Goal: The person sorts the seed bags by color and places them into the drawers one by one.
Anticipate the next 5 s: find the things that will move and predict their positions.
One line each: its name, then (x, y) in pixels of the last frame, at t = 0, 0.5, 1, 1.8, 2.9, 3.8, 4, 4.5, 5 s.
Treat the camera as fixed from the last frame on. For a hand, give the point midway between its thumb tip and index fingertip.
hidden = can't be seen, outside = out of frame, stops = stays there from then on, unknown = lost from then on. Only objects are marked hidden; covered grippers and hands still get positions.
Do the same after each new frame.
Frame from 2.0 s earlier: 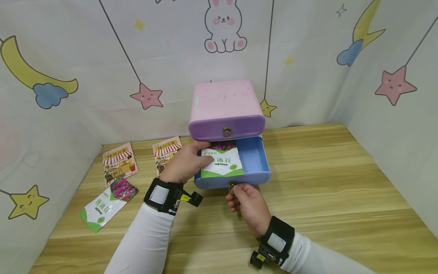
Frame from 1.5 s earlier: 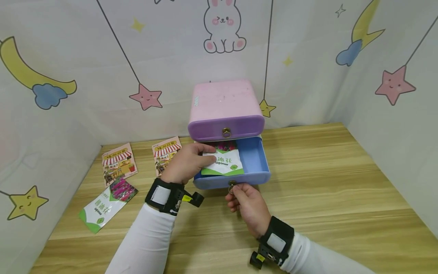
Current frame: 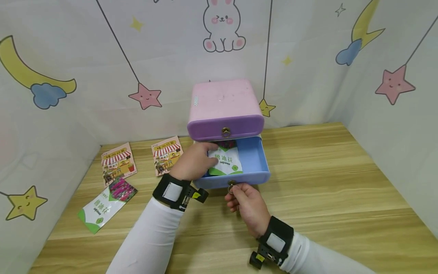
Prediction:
left hand: (215, 153) (216, 151) (218, 151) (216, 150) (202, 148) (178, 150) (165, 155) (124, 179) (113, 192)

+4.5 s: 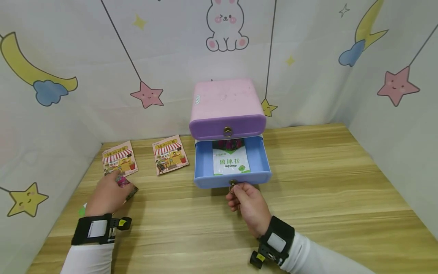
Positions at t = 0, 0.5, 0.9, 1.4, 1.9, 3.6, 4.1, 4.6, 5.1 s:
green and white flower seed bag: (112, 200) (114, 198) (115, 198) (115, 199) (118, 198) (128, 192) (136, 183) (142, 174) (147, 167)
left hand: (124, 177) (113, 190) (112, 193) (110, 195) (110, 198) (114, 183) (122, 174) (128, 168) (130, 162)

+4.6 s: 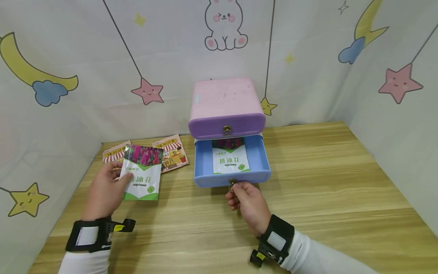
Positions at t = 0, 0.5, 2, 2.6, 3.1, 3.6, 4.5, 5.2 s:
green and white flower seed bag: (142, 174) (147, 166) (176, 167) (186, 171) (195, 171) (201, 171) (208, 165) (211, 159)
left hand: (127, 168) (130, 162) (158, 159) (170, 160) (180, 159) (184, 158) (193, 155) (197, 149)

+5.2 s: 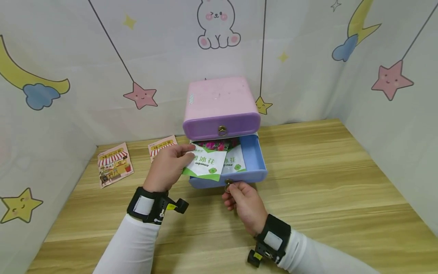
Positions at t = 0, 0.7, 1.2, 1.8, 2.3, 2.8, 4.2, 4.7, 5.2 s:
green and white flower seed bag: (207, 160) (210, 156) (211, 156) (216, 156) stops
left hand: (192, 150) (196, 147) (200, 147) (202, 147) (203, 147) (204, 148) (202, 145) (194, 143) (181, 140)

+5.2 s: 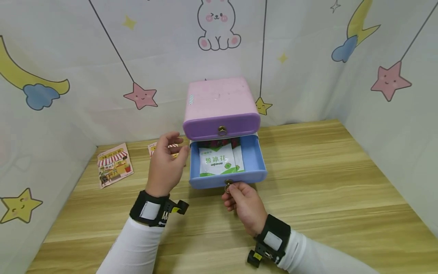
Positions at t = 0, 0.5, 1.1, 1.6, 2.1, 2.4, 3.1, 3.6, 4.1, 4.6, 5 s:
blue plastic drawer: (229, 177) (228, 177) (228, 177) (228, 178) (228, 175) (228, 171) (227, 160) (226, 150) (225, 148) stops
left hand: (181, 140) (182, 130) (194, 121) (193, 123) stops
right hand: (225, 188) (225, 188) (225, 188) (224, 188) (223, 185) (223, 181) (222, 169) (221, 158) (220, 155) stops

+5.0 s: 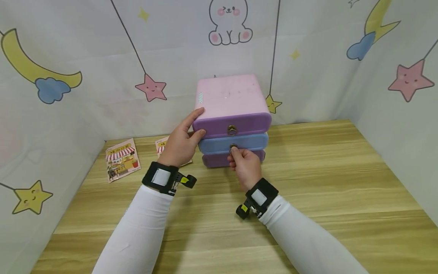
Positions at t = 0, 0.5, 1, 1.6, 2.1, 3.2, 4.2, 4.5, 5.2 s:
left hand: (202, 120) (201, 118) (200, 118) (195, 124) (203, 135) stops
right hand: (227, 151) (227, 151) (228, 154) (230, 145) (232, 138) (225, 134) (226, 137) (226, 138) (227, 140)

